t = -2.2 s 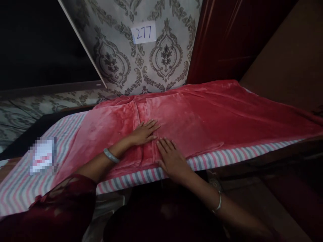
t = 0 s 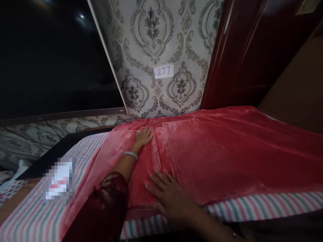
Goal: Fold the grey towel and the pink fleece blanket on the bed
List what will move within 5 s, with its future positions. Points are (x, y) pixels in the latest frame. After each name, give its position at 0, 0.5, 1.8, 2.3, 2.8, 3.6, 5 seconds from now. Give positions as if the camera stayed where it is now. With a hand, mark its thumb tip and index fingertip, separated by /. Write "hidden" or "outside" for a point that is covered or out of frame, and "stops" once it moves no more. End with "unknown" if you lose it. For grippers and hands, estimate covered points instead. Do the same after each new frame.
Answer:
pink fleece blanket: (161, 165) (161, 165) (166, 169) (168, 167) (149, 169) (126, 180) (132, 177)
left hand: (153, 135)/(151, 129) (159, 137)/(159, 130) (224, 175)/(226, 168) (224, 176)/(226, 166) (169, 187)/(165, 182) (68, 221)/(84, 211) (81, 219)/(80, 206)
right hand: (153, 208)/(145, 187) (192, 178)/(182, 165) (233, 145)/(227, 134) unknown

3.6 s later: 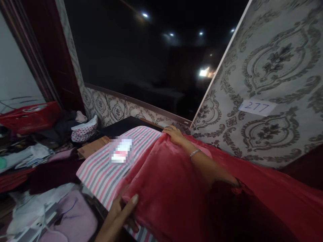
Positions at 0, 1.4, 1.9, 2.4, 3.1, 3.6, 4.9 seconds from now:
pink fleece blanket: (169, 185) (171, 184) (183, 169) (283, 169) (260, 217) (253, 208) (261, 215)
left hand: (139, 191)/(136, 185) (139, 195)/(135, 179) (147, 187)/(140, 176) (235, 113)/(226, 110) (190, 189)/(195, 183) (201, 197)/(216, 190) (225, 164)/(218, 153)
right hand: (170, 136)/(161, 132) (166, 137)/(166, 138) (209, 130)/(205, 128) outside outside outside (283, 196)/(279, 191)

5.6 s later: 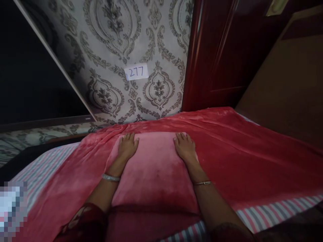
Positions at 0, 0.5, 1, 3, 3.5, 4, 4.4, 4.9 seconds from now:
pink fleece blanket: (155, 171) (155, 171) (155, 171) (152, 169) (146, 163) (140, 182) (139, 188) (138, 191)
left hand: (137, 139)/(133, 133) (137, 139)/(135, 134) (147, 175)/(151, 156) (112, 166)/(114, 162) (96, 154)/(96, 139) (89, 193)/(88, 175) (93, 218)/(88, 186) (100, 238)/(110, 207)
right hand: (175, 138)/(176, 134) (176, 139)/(177, 134) (167, 147)/(164, 138) (197, 163)/(197, 155) (191, 152)/(192, 129) (184, 174)/(184, 159) (190, 194)/(189, 165) (190, 213)/(178, 187)

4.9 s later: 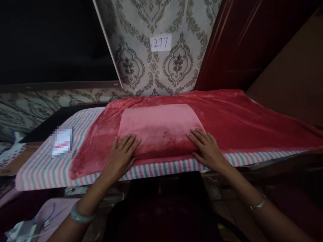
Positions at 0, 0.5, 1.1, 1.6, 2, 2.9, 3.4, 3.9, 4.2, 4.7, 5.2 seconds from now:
left hand: (134, 156)/(139, 141) (123, 152)/(135, 143) (144, 109)/(144, 102) (147, 112)/(144, 110) (145, 111)/(142, 111) (140, 125)/(139, 115) (158, 158)/(162, 143) (171, 160)/(175, 146) (180, 163)/(179, 149) (178, 164)/(179, 149) (160, 160)/(162, 146)
right hand: (194, 150)/(188, 134) (203, 145)/(188, 136) (173, 106)/(172, 98) (168, 110)/(170, 108) (170, 110)/(171, 108) (171, 133)/(167, 123) (175, 151)/(167, 142) (178, 136)/(170, 129) (165, 128)/(158, 120) (165, 109)/(162, 106) (151, 135)/(142, 130)

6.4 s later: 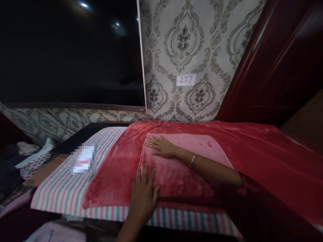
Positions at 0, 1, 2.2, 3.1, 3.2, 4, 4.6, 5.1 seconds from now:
left hand: (154, 183)/(154, 169) (183, 190)/(184, 173) (238, 216)/(242, 191) (195, 153)/(198, 148) (194, 154)/(197, 149) (169, 131)/(169, 129) (163, 143)/(165, 137) (163, 134)/(165, 131)
right hand: (151, 155)/(145, 146) (196, 161)/(188, 151) (202, 154)/(194, 145) (182, 184)/(170, 172) (182, 185)/(170, 172) (183, 185)/(171, 171) (155, 202)/(141, 187) (154, 202)/(142, 188)

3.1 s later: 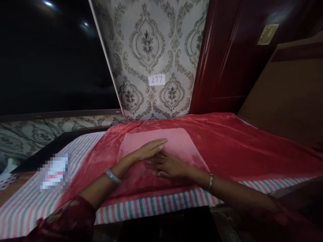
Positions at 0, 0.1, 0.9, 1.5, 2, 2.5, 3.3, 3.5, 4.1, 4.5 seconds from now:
left hand: (163, 145)/(168, 141) (165, 147)/(169, 142) (145, 130)/(147, 128) (141, 142)/(144, 137) (139, 133)/(142, 131) (165, 189)/(173, 170) (165, 185)/(172, 170) (162, 185)/(168, 168) (128, 181)/(129, 168) (117, 165)/(112, 160)
right hand: (155, 176)/(145, 167) (155, 176)/(144, 167) (156, 176)/(146, 167) (130, 197)/(117, 187) (129, 198)/(117, 188) (164, 152)/(158, 144) (179, 164)/(178, 150) (180, 163)/(179, 150) (183, 162)/(180, 151) unknown

